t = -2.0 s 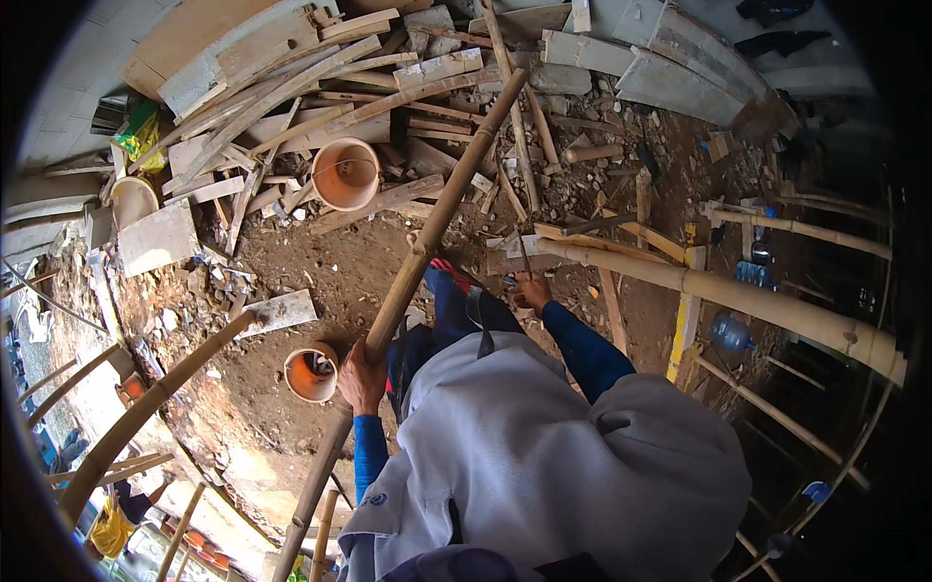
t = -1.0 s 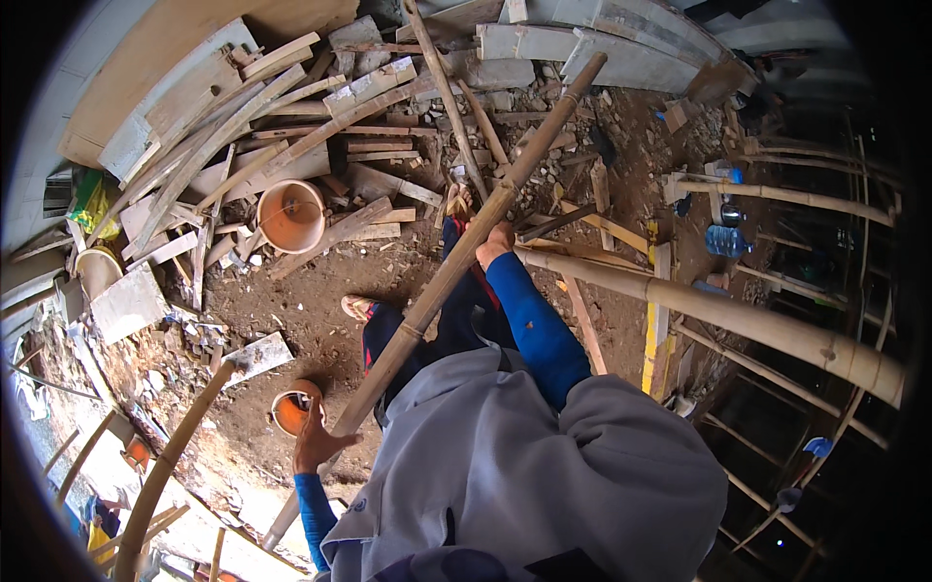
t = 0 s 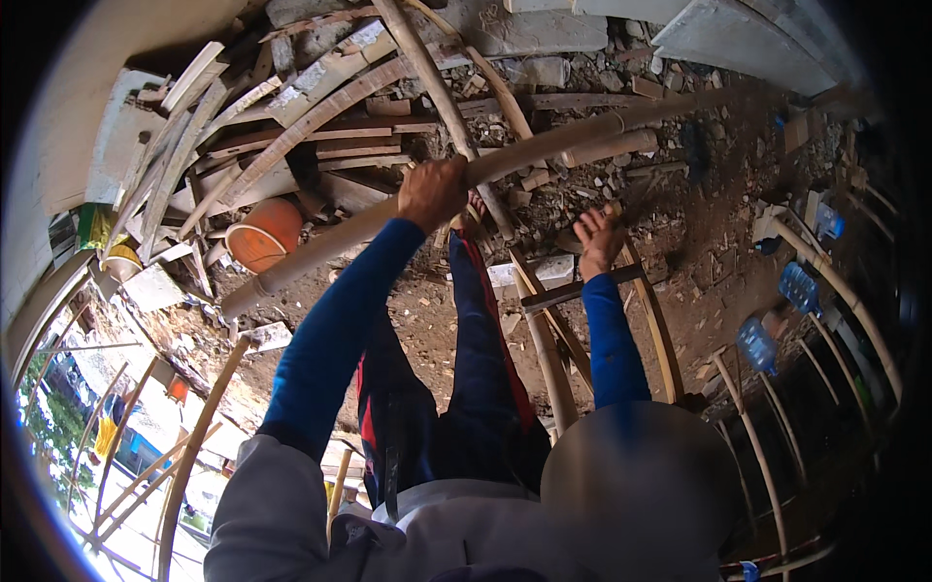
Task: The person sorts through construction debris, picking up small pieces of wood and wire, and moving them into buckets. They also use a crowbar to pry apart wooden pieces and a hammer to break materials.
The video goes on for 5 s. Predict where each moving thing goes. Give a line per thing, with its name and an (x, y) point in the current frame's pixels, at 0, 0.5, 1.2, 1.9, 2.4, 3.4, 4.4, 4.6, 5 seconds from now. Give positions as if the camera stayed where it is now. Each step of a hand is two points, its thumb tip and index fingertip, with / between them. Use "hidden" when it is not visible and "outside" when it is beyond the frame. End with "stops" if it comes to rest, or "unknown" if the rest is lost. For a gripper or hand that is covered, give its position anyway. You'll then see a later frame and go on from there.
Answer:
long bamboo pole: (473, 172) (320, 84) (356, 178) stops
metal pincers: (609, 212) (514, 196) (541, 240) (549, 250) (560, 251) (421, 249) (432, 285) (431, 284) (453, 301)
weathered bamboo pole: (437, 90) (437, 90) (465, 151) (519, 135) (474, 133) (440, 129) stops
long narrow wooden plank: (313, 119) (313, 119) (313, 119) (313, 119) (313, 119) (336, 114) (325, 212) (351, 197) (396, 142)
left hand: (459, 182)/(456, 173) (406, 74)/(410, 59) (462, 145)/(470, 128) (523, 119)/(534, 121) (567, 114)/(572, 116) (299, 119)/(315, 132) (322, 218)/(324, 201) (339, 210)/(339, 199) (410, 129)/(416, 123)
right hand: (612, 210)/(606, 207) (507, 212)/(502, 208) (522, 268)/(519, 265) (526, 279)/(523, 275) (535, 281)/(533, 275) (428, 288)/(429, 286) (431, 315)/(433, 312) (432, 318)/(434, 314) (445, 301)/(442, 300)

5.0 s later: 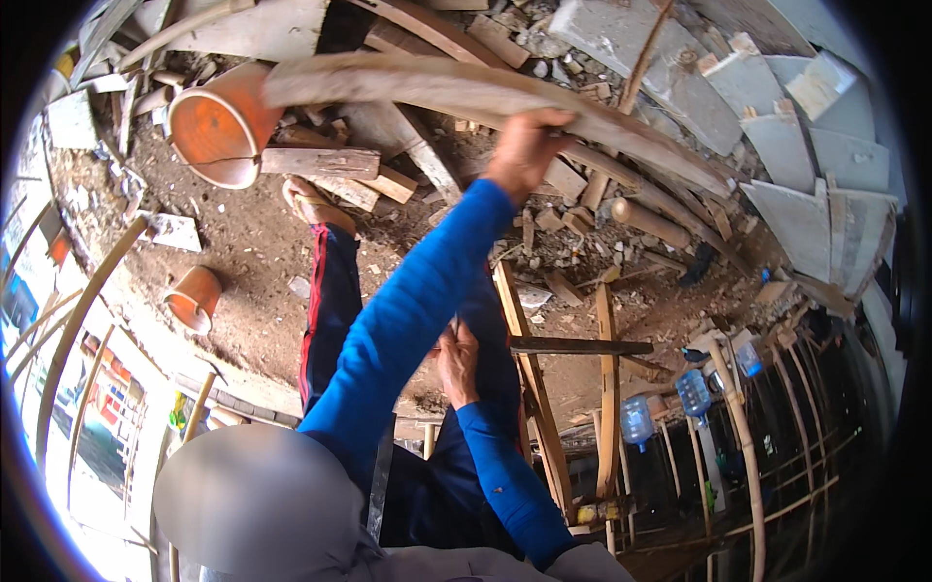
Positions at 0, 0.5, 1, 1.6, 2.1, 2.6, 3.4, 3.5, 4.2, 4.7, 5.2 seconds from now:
metal pincers: (454, 323) (478, 252) (342, 288) (345, 244) (343, 232) (334, 222) (300, 202) (302, 204) (326, 198) (397, 142) (494, 49)
long narrow wooden plank: (502, 96) (582, 90) (582, 90) (529, 79) (517, 85) (501, 94) stops
wide plywood board: (255, 26) (255, 26) (255, 26) (255, 26) (255, 26) (255, 26) (249, 25) (262, 28) (344, 34) (312, 44) (296, 40)
left hand: (563, 110)/(565, 104) (430, 196)/(413, 196) (327, 260)/(337, 263) (352, 229)/(365, 241) (350, 225)/(363, 236) (342, 224)/(351, 236) (304, 211)/(315, 219) (305, 209)/(317, 217) (323, 191)/(356, 198) (398, 132)/(436, 147) (351, 75)/(357, 90)
right hand: (447, 321)/(437, 312) (459, 302)/(452, 296) (382, 264)/(385, 285) (475, 58)/(480, 30) (437, 36)/(448, 13) (358, 38)/(374, 21) (329, 37)/(334, 38) (369, 53)/(372, 58) (478, 74)/(491, 79) (407, 204)/(419, 162) (474, 79)/(491, 73)

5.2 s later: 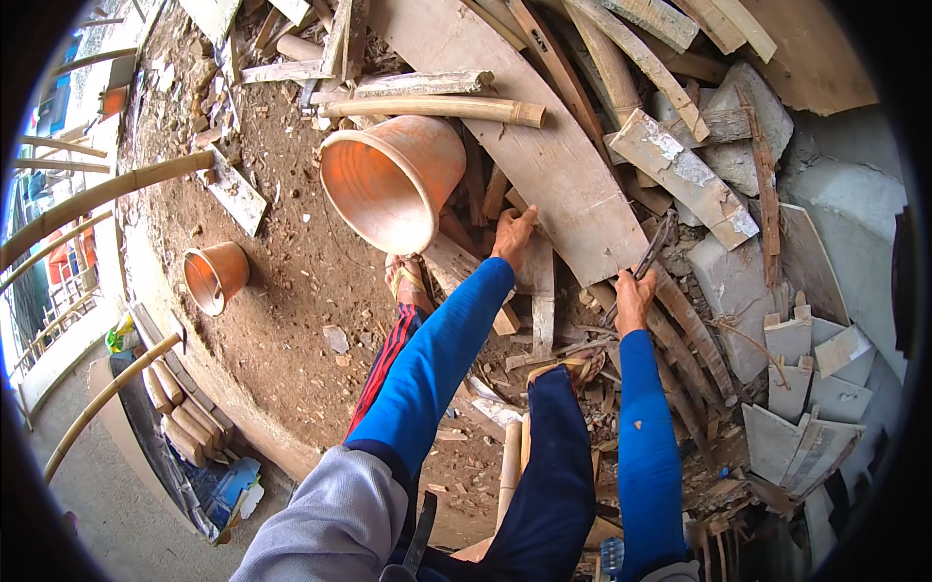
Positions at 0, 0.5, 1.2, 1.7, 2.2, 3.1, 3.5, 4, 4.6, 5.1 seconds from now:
metal pincers: (650, 255) (640, 269) (697, 325) (780, 436) (642, 462) (528, 522) (454, 506) (443, 481) (434, 473) (435, 470)
wide plywood board: (517, 138) (512, 136) (563, 124) (496, 62) (451, 116) (407, 275) (423, 324) (419, 321) (419, 318) (428, 323)
large orange bucket: (390, 180) (390, 180) (411, 184) (299, 289) (336, 366) (299, 351) stops
left hand: (537, 206)/(516, 211) (534, 216)/(517, 216) (360, 221)/(360, 218) (281, 329)/(287, 331) (341, 395)/(354, 406) (398, 243)/(412, 244) (403, 282)/(411, 274) (408, 285)/(414, 266) (411, 286)/(417, 264) (410, 284)/(406, 259)
right hand: (624, 273)/(633, 270) (617, 276)/(626, 273) (706, 284)/(699, 282) (764, 428)/(746, 398) (628, 455)/(620, 443) (515, 545)/(533, 514) (458, 527)/(463, 499) (448, 499)/(453, 469) (440, 491)/(443, 461) (440, 489)/(440, 458)

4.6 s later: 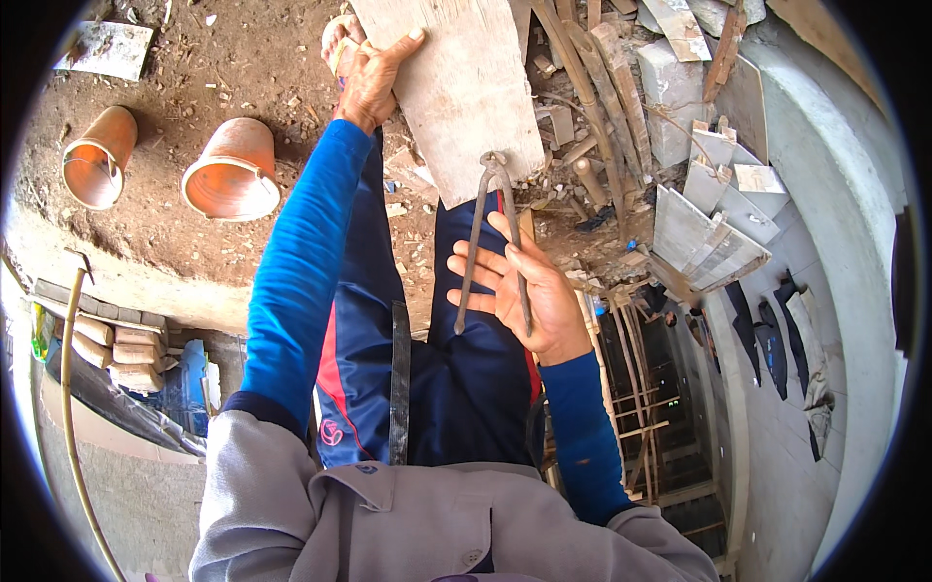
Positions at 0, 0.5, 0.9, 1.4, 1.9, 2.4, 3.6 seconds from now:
metal pincers: (494, 230) (496, 226) (494, 226) (498, 224) (532, 224) (577, 249) (555, 239)
wide plywood board: (459, 65) (459, 71) (458, 71) (455, 57) (497, 42) (541, 51) (528, 42)
left hand: (424, 36)/(412, 18) (422, 35)/(396, 14) (422, 36)/(398, 17) (455, 83)/(421, 68) (509, 86)/(477, 71) (558, 128)/(527, 108) (569, 103)/(531, 97)
right hand: (514, 244)/(492, 216) (514, 242)/(490, 213) (514, 243)/(491, 213) (493, 252)/(492, 207) (511, 265)/(528, 214) (566, 310)/(583, 263) (540, 277)/(558, 247)

